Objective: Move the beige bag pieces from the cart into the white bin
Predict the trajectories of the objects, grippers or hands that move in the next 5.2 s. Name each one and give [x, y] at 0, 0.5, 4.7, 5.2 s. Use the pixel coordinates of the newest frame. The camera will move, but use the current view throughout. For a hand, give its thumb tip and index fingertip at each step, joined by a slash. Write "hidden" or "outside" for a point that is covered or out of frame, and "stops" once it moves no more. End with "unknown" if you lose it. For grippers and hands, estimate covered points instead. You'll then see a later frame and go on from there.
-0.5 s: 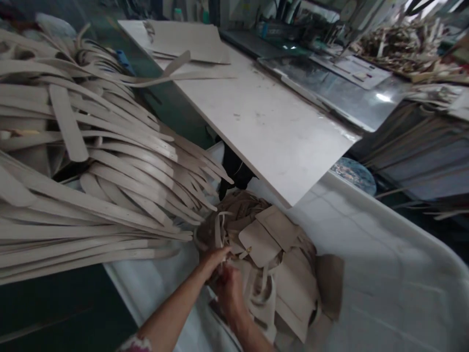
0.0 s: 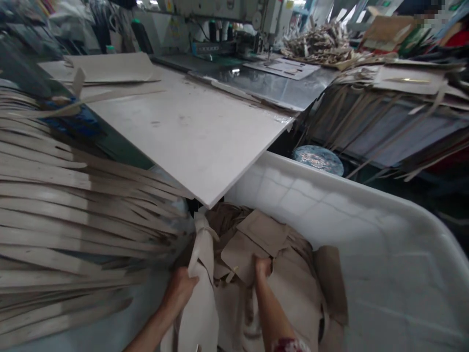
bundle of beige bag pieces: [201, 293] [229, 291] hidden hidden
left hand: [197, 276]/[194, 282] [222, 294]/[223, 294] unknown
right hand: [258, 246]/[262, 248] [214, 343]/[207, 315] unknown

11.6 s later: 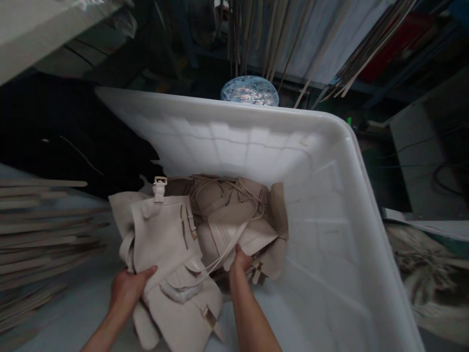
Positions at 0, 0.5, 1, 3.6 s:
bundle of beige bag pieces: hidden [157, 257] [168, 269] hidden

